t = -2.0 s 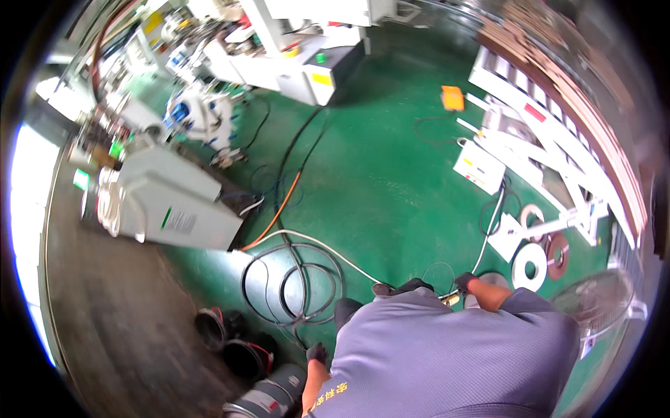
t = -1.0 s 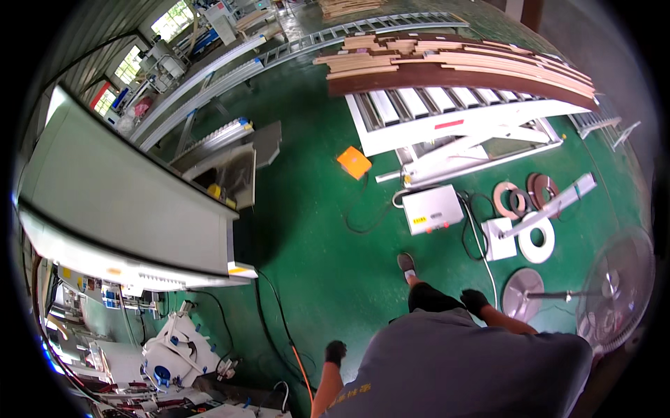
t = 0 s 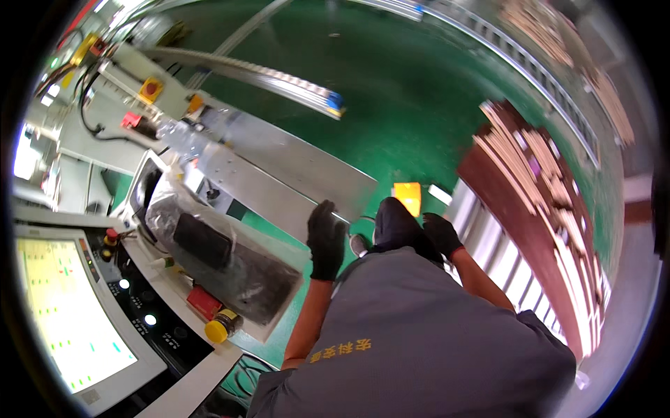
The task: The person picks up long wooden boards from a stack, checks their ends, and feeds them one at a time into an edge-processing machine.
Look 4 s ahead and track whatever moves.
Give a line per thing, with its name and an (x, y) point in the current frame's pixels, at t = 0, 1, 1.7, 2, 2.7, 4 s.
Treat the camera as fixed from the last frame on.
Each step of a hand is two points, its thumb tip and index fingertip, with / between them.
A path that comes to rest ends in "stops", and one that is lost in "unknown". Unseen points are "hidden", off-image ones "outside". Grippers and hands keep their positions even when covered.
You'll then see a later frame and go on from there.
small flat metal scraper: hidden hidden hidden hidden outside (364, 115)
left hand: (340, 223)/(334, 209) (287, 199)/(277, 201) (303, 40)/(294, 37) outside outside (465, 109)/(481, 126)
right hand: (424, 226)/(425, 217) (289, 120)/(275, 112) (388, 15)/outside (399, 12)/(405, 6) (401, 26)/(405, 30) (362, 100)/(358, 116)

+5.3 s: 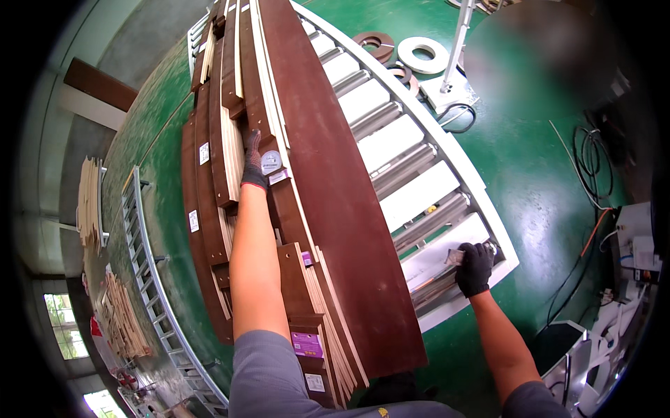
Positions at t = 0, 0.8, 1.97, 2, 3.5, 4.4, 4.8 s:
long brown board with drilled end: (270, 68) (283, 42) (395, 65) (390, 66) (428, 123) (491, 172) (497, 197)
long brown board with round sticker: hidden (326, 59) (326, 59) (326, 59) (389, 64) (443, 119) (456, 153)
small flat metal scraper: (455, 257) (454, 259) (336, 111) (327, 111) (410, 273) (420, 320) (428, 348)
left hand: (256, 131)/(269, 131) (300, 117)/(295, 120) (305, 119)/(276, 117) (309, 119)/(279, 117) (369, 98)/(371, 93) (404, 190)/(410, 177) (414, 256)/(420, 242)
right hand: (463, 259)/(463, 249) (462, 260)/(463, 252) (332, 124)/(350, 103) (328, 125)/(345, 102) (431, 272)/(415, 260) (438, 321)/(428, 308) (441, 348)/(433, 337)

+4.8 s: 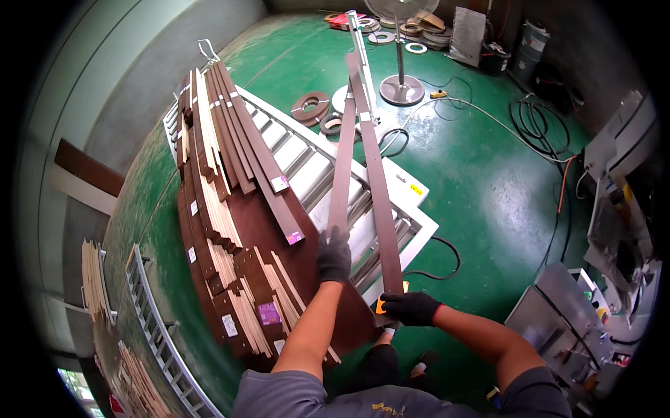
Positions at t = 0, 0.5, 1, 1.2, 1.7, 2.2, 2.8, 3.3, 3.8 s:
long brown board with drilled end: (376, 178) (392, 199) (398, 198) (398, 204) (398, 203) (396, 200) (389, 187) (397, 199) (387, 187)
long brown board with round sticker: (343, 162) (359, 217) (363, 233) (364, 233) (335, 227) (297, 264) (282, 267) (297, 262) (286, 261)
small flat metal scraper: (383, 319) (396, 337) (408, 353) (412, 356) (418, 358) (433, 350) (444, 340) (439, 346) (448, 336)
left hand: (346, 245)/(347, 234) (358, 329)/(360, 320) (371, 384)/(350, 373) (385, 372)/(369, 368) (404, 361)/(386, 361) (423, 361)/(406, 359) (375, 385)/(365, 380) (395, 367)/(383, 367) (390, 366)/(378, 366)
right hand: (397, 317)/(384, 308) (414, 337)/(403, 332) (426, 350)/(409, 345) (427, 352)/(414, 347) (429, 355)/(420, 353) (448, 344)/(437, 342) (455, 333)/(443, 333) (452, 341)/(440, 341) (460, 328)/(447, 330)

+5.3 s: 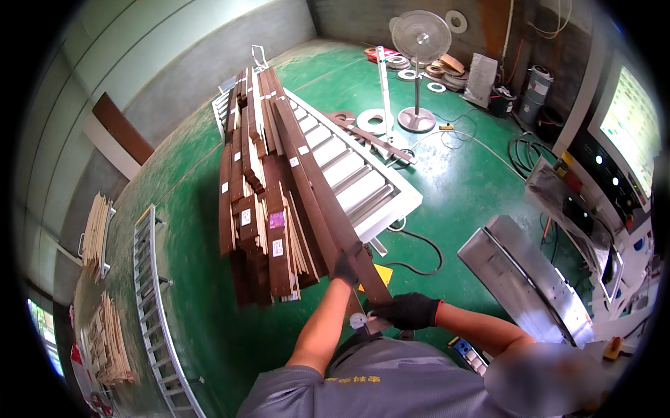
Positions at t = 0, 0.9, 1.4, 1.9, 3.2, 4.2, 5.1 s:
long brown board with drilled end: (319, 188) (314, 207) (307, 215) (267, 209) (425, 202) (446, 240) (475, 257)
small flat metal scraper: (377, 325) (378, 298) (360, 309) (386, 256) (449, 248) (576, 374) hidden
left hand: (357, 244)/(360, 244) (345, 329)/(350, 299) (315, 345)/(321, 318) (246, 350)/(241, 326) (441, 271)/(443, 253) (411, 178)/(417, 187) (407, 171)/(414, 175)
right hand: (396, 321)/(374, 313) (370, 325)/(359, 292) (357, 337)/(338, 303) (386, 276)/(373, 255) (426, 252)/(447, 198) (571, 406)/(555, 412) (518, 319)/(528, 336)

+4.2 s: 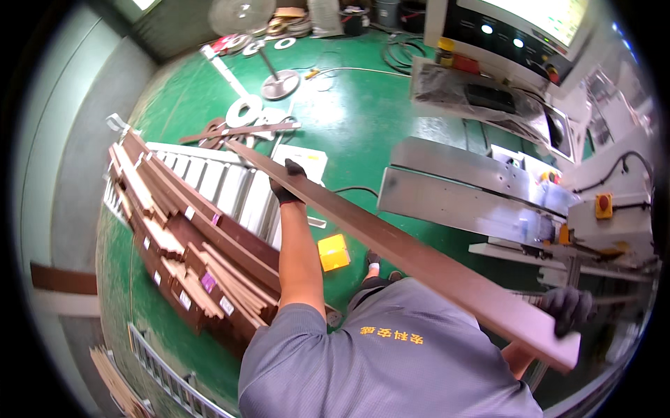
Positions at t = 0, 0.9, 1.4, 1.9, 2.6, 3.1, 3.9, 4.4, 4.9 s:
long brown board with drilled end: (351, 217) (401, 192) (407, 182) (420, 185) (422, 182) (461, 190) (473, 196) (464, 190) (462, 194)
small flat metal scraper: (574, 274) hidden hidden hidden hidden hidden hidden hidden (431, 241)
left hand: (291, 160)/(302, 164) (285, 154)/(295, 151) (307, 158)/(315, 153) (327, 176)/(339, 183) (319, 163)/(320, 170) (373, 176)/(370, 186) (401, 189)/(404, 194) (381, 183)/(385, 189) (381, 178)/(393, 189)
right hand: (585, 309)/(571, 320) (482, 220)/(502, 228) (469, 206)/(495, 220) (503, 214)/(519, 223) (512, 211)/(530, 224) (531, 219)/(547, 237) (460, 195)/(482, 210) (516, 206)/(522, 213) (459, 202)/(478, 197)

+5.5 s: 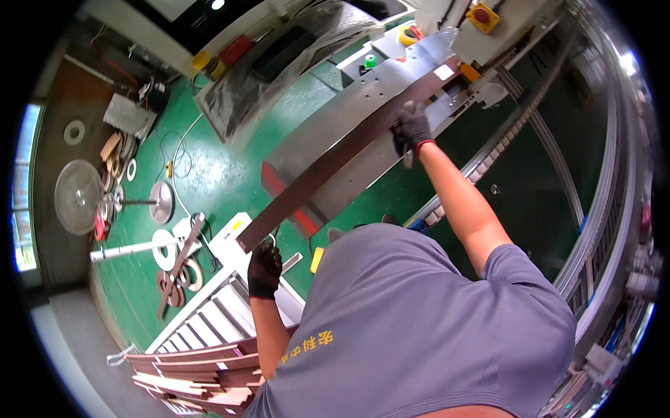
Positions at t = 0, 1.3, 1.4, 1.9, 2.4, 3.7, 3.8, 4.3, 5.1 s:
long brown board with drilled end: (351, 146) (432, 90) (427, 83) hidden hidden hidden hidden hidden hidden
brown board with white and purple end label: (179, 266) (179, 266) (179, 266) (179, 266) (179, 266) (204, 231) (196, 236) (167, 286) (165, 305)
small flat metal scraper: (407, 159) hidden hidden hidden hidden (228, 207) (220, 209) (213, 228) (189, 317)
left hand: (258, 245)/(268, 246) (322, 316)/(295, 317) (338, 316)/(310, 316) (293, 306)/(272, 310) (217, 289)/(207, 300) (204, 336)/(204, 344) (196, 333)/(196, 341) (202, 306)/(197, 319) (157, 326)/(150, 328)
right hand: (400, 109)/(407, 105) (416, 103)/(406, 112) (416, 105)/(410, 112) (330, 183)/(320, 175) (263, 207)/(255, 203) (213, 209)/(216, 206) (208, 213)/(209, 210) (178, 265)/(180, 265) (167, 322)/(170, 320)

